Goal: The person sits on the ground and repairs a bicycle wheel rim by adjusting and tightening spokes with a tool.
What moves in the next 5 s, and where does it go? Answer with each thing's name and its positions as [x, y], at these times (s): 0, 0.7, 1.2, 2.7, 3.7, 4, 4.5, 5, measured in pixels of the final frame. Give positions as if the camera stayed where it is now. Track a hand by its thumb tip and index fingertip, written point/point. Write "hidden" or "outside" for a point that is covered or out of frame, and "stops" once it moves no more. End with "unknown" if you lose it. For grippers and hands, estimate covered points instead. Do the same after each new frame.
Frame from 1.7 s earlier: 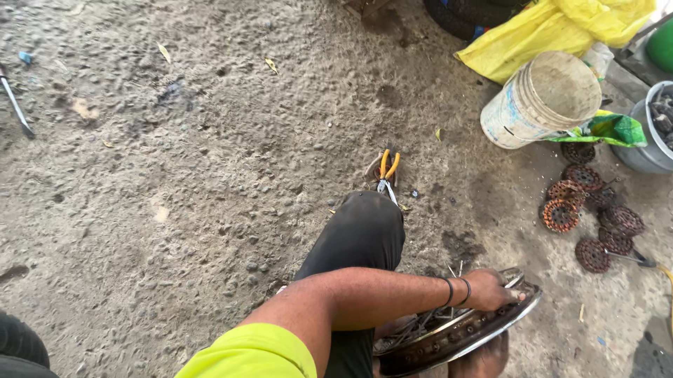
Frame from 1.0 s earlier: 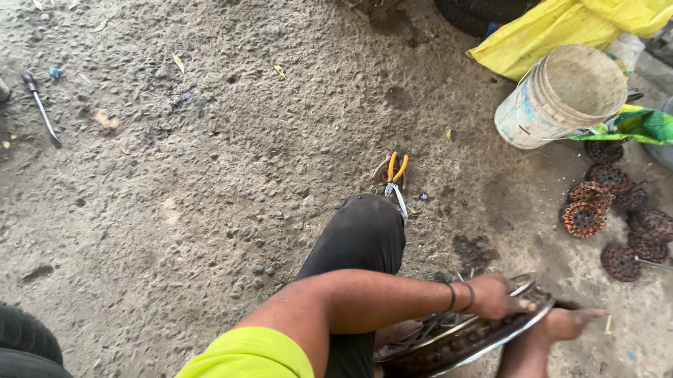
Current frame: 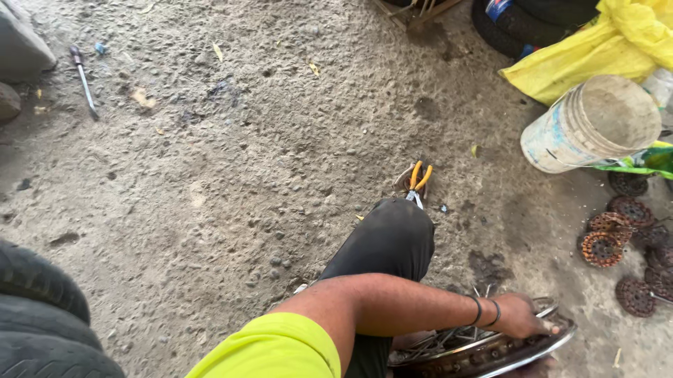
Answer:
spoked metal wheel rim: [484, 348] [479, 353] [477, 351] [479, 352] [476, 348] [476, 345] [469, 348] [477, 348]
left hand: [563, 336]/[528, 331] [555, 339]/[530, 332] [554, 336]/[526, 332] [561, 337]/[524, 330] [544, 341]/[506, 335] [552, 338]/[523, 327] [546, 342]/[510, 333] [549, 341]/[512, 334]
right hand: [566, 333]/[562, 325] [554, 341]/[546, 328] [523, 353]/[518, 337] [551, 351]/[562, 346] [632, 355]/[607, 339] [549, 328]/[542, 326] [509, 361]/[509, 355] [572, 341]/[564, 329]

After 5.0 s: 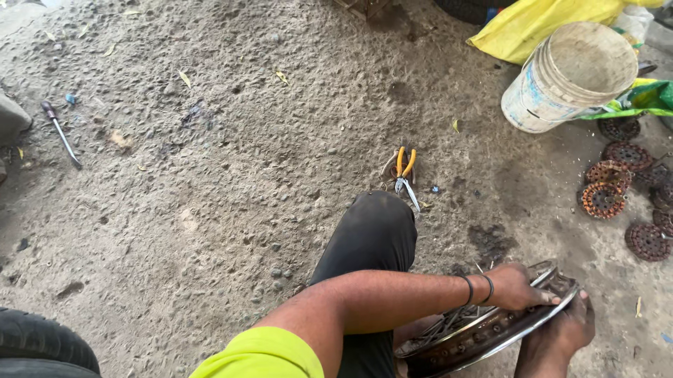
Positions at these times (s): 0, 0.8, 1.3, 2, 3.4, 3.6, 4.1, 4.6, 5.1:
left hand: [557, 304]/[522, 303] [563, 301]/[522, 300] [561, 300]/[524, 299] [564, 299]/[531, 299] [568, 306]/[536, 303] [567, 303]/[535, 297] [569, 308]/[534, 304] [566, 307]/[535, 307] [564, 305]/[533, 299]
right hand: [583, 300]/[572, 289] [542, 308]/[537, 300] [555, 315]/[545, 306] [564, 292]/[558, 284] [574, 316]/[572, 303] [567, 296]/[560, 286] [572, 305]/[561, 287] [532, 335]/[537, 321] [562, 305]/[549, 289]

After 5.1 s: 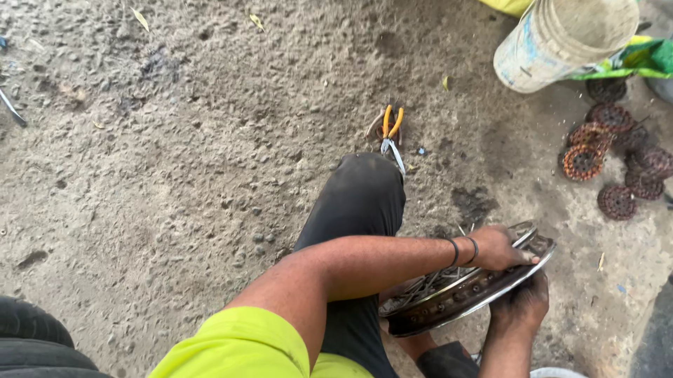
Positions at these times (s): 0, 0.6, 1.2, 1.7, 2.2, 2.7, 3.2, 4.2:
spoked metal wheel rim: [468, 286] [457, 294] [459, 288] [458, 287] [458, 286] [454, 287] [465, 284] [465, 289]
left hand: [540, 263]/[511, 257] [526, 267]/[504, 262] [524, 265]/[496, 264] [526, 264]/[502, 261] [523, 262]/[496, 264] [522, 264]/[496, 253] [537, 260]/[505, 263] [536, 265]/[504, 264]
right hand: [537, 262]/[526, 249] [536, 261]/[532, 261] [536, 266]/[535, 261] [517, 283]/[518, 278] [487, 282]/[493, 277] [529, 267]/[524, 263] [519, 286]/[522, 279] [537, 257]/[531, 246]

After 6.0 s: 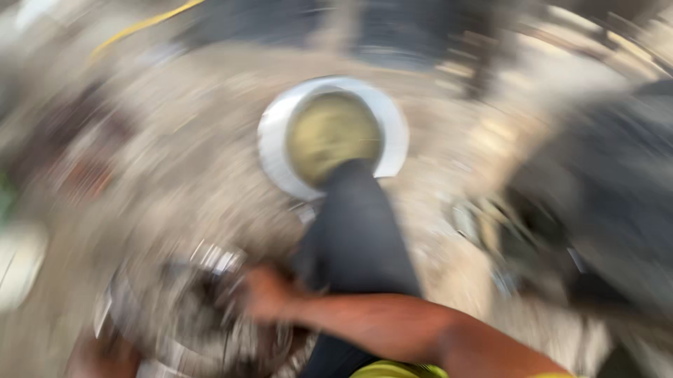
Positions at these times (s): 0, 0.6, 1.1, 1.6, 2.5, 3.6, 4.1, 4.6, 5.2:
spoked metal wheel rim: [195, 310] [209, 318] [220, 304] [210, 313] [215, 306] [216, 302] [216, 301] [213, 305] [212, 308]
thin metal spoke tool: hidden [254, 257] [255, 232] [258, 218] [266, 212] [260, 207] [260, 208] [262, 207] [262, 217]
left hand: [133, 315]/[119, 301] [170, 292]/[155, 276] [171, 273]/[164, 263] [168, 277]/[159, 265] [176, 272]/[167, 266] [175, 273]/[169, 258] [173, 271]/[170, 261] [171, 276]/[167, 265] [172, 274]/[157, 264]
right hand: [234, 303]/[230, 284] [248, 257]/[244, 253] [250, 242]/[243, 235] [250, 226]/[254, 221] [257, 221]/[261, 215] [252, 225]/[259, 215] [250, 224]/[257, 215] [259, 222]/[262, 214] [259, 226]/[264, 222]

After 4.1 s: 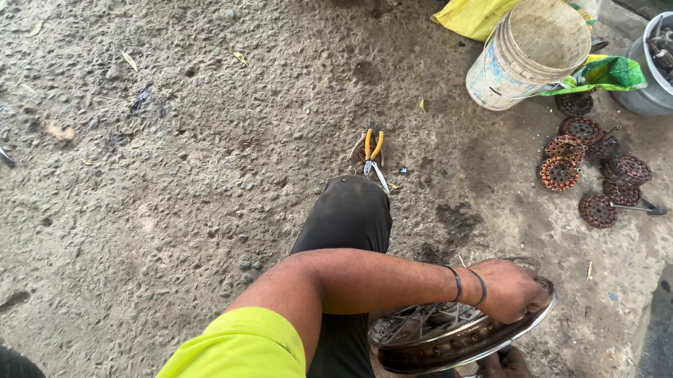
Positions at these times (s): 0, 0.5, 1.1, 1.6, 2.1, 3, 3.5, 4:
left hand: [516, 313]/[526, 312] [516, 313]/[526, 311] [519, 317]/[532, 305] [524, 314]/[539, 305] [527, 316]/[539, 306] [519, 324]/[543, 312] [519, 321]/[529, 311] [519, 321]/[526, 310]
right hand: [487, 337]/[490, 343] [485, 345]/[489, 348] [485, 350]/[485, 353] [483, 338]/[487, 345] [486, 336]/[490, 344] [489, 353]/[492, 353] stops

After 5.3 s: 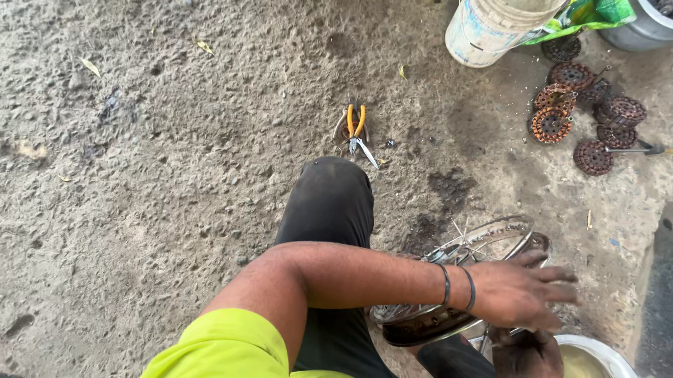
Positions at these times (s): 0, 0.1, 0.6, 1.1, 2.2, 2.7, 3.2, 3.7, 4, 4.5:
spoked metal wheel rim: [459, 286] [459, 286] [459, 286] [459, 288] [482, 279] [470, 286] [482, 272] [454, 278] stops
thin metal spoke tool: [515, 334] [515, 338] hidden hidden [556, 358] [556, 353] [567, 338] [571, 330] [553, 313] [533, 274]
left hand: [535, 335]/[553, 337] [531, 336]/[549, 341] [539, 295]/[572, 277] [526, 273]/[518, 258] [509, 257]/[510, 255] [493, 275]/[496, 244] [521, 276]/[508, 269] [517, 256]/[500, 257] [523, 257]/[504, 252] [513, 259]/[505, 258]
right hand: [537, 322]/[525, 304] [535, 321]/[522, 304] [568, 319]/[561, 316] [550, 326]/[558, 332] [541, 348]/[549, 354] [545, 350]/[553, 355] [553, 330]/[559, 331] [570, 313]/[564, 314] [569, 309]/[563, 309] [554, 277]/[542, 271]

